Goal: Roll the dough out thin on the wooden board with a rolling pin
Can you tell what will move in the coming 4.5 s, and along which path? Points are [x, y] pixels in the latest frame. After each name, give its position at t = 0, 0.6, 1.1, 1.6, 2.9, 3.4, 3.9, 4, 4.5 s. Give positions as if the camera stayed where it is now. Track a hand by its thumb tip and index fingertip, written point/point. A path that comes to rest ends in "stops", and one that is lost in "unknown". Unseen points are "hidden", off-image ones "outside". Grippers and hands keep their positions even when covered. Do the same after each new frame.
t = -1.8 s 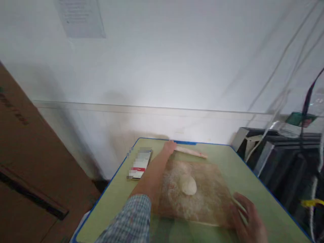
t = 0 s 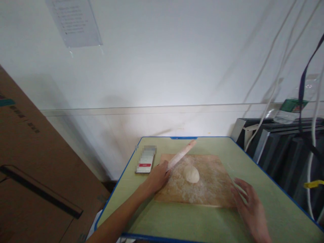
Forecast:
wooden rolling pin: [180, 156] [179, 157] [180, 158] [187, 164] [191, 174] [189, 172] [188, 168] [188, 168] [187, 165]
left hand: [169, 170]/[168, 169] [170, 168]/[166, 170] [171, 170]/[166, 170] [180, 172]/[173, 167] [181, 179]/[173, 173] [181, 177]/[173, 173] [180, 170]/[174, 171] [180, 168]/[173, 171] [178, 157]/[174, 164]
right hand: [232, 187]/[234, 181] [233, 188]/[236, 182] [228, 177]/[226, 169] [206, 157]/[205, 156] [199, 178]/[206, 176] [197, 172]/[204, 178] [195, 165]/[199, 173] [195, 164]/[197, 172] [194, 160]/[200, 171]

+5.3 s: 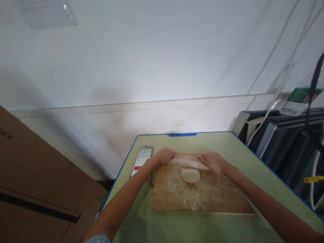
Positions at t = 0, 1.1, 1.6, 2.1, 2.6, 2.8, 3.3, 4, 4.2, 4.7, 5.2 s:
wooden rolling pin: [187, 163] [190, 166] [191, 174] [192, 181] [193, 188] [194, 190] [193, 192] [156, 162] [158, 161] [159, 154] [158, 149]
piece of pale dough: [191, 175] [191, 175] [192, 177] [191, 177] [191, 177] [192, 178] [192, 178] [193, 182] [197, 180] [181, 173] [177, 170]
left hand: [177, 152]/[171, 161] [179, 157]/[173, 164] [178, 164]/[171, 171] [175, 173]/[171, 179] [176, 184]/[172, 186] [176, 188]/[172, 188] [180, 201]/[174, 193] [150, 186]/[145, 190] [153, 184]/[147, 189] [156, 175]/[151, 181] [155, 168]/[150, 176]
right hand: [196, 157]/[200, 164] [201, 159]/[205, 167] [205, 167]/[209, 175] [208, 175]/[210, 181] [208, 181]/[210, 187] [208, 184]/[209, 189] [206, 196]/[208, 191] [187, 185]/[180, 180] [193, 181]/[187, 175] [177, 178]/[172, 170] [167, 168]/[161, 164]

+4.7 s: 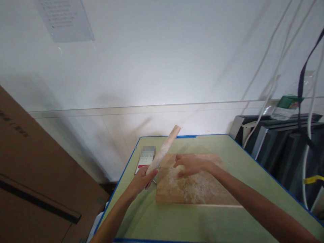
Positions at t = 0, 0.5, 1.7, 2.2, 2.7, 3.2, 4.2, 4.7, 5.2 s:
wooden rolling pin: [163, 152] [161, 147] [156, 147] [159, 147] [162, 150] [183, 161] [184, 164] [183, 162] [183, 160]
left hand: [160, 169]/[155, 176] [159, 165]/[154, 172] [156, 163]/[151, 172] [158, 164]/[152, 172] [159, 165]/[156, 171] [178, 165]/[172, 161] [178, 157]/[174, 167] [176, 154]/[169, 162] unknown
right hand: [178, 175]/[174, 168] [170, 165]/[164, 162] [165, 176]/[162, 163] [187, 181]/[177, 167] [185, 152]/[180, 147] [193, 161]/[197, 162] [191, 161]/[195, 167] [190, 155]/[192, 161] [190, 152]/[193, 157]

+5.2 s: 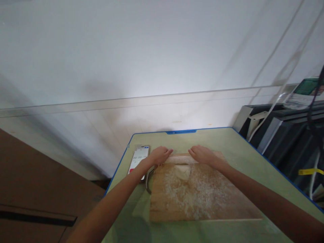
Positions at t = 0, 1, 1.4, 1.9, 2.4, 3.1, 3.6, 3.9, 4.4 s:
wooden rolling pin: [182, 159] [183, 158] [184, 162] [185, 172] [187, 181] [189, 192] [190, 198] [185, 193] [183, 178]
piece of pale dough: [182, 171] [182, 168] [184, 173] [185, 177] [185, 178] [185, 179] [186, 180] [182, 177] [182, 178]
right hand: [190, 150]/[193, 156] [193, 151]/[194, 156] [191, 156]/[195, 162] [193, 163]/[196, 169] [197, 173]/[200, 180] [200, 187]/[202, 188] [200, 197]/[202, 196] [193, 195]/[197, 194] [190, 179]/[194, 176]

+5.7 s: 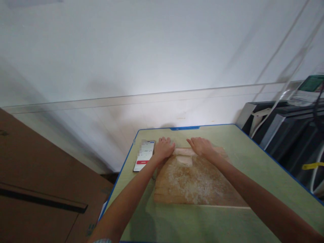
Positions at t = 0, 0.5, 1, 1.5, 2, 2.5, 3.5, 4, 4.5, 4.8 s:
wooden rolling pin: [184, 152] [184, 150] [183, 149] [183, 150] [184, 155] [185, 163] [188, 173] [193, 141] [199, 136] [202, 135]
piece of pale dough: [185, 159] [184, 158] [184, 157] [183, 158] [184, 161] [185, 163] [185, 165] [185, 164] [194, 160] [204, 161]
left hand: [173, 143]/[170, 143] [172, 141]/[169, 145] [171, 140]/[169, 144] [174, 145]/[170, 150] [174, 149]/[170, 155] [174, 155]/[170, 162] [178, 179]/[173, 168] [165, 162]/[166, 158] [196, 167]/[191, 155] [206, 165]/[208, 153]
right hand: [187, 140]/[192, 145] [187, 136]/[193, 142] [186, 137]/[190, 142] [186, 145]/[190, 150] [190, 152]/[195, 160] [191, 160]/[195, 164] [196, 176]/[196, 174] [206, 155]/[207, 154] [210, 150]/[210, 147] [211, 149]/[212, 147]

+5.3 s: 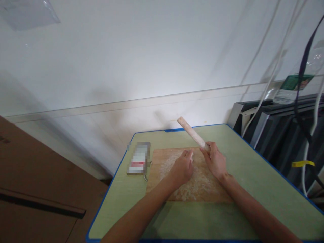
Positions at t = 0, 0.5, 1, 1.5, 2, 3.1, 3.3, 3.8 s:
piece of pale dough: [188, 161] [188, 162] [188, 161] [180, 165] [178, 171] [179, 169] [180, 169] [182, 170]
left hand: [190, 161]/[194, 152] [191, 164]/[195, 154] [191, 160]/[194, 153] [186, 157]/[182, 148] [187, 153]/[189, 151] [185, 145]/[186, 141] [191, 148]/[188, 141] [195, 149]/[187, 141]

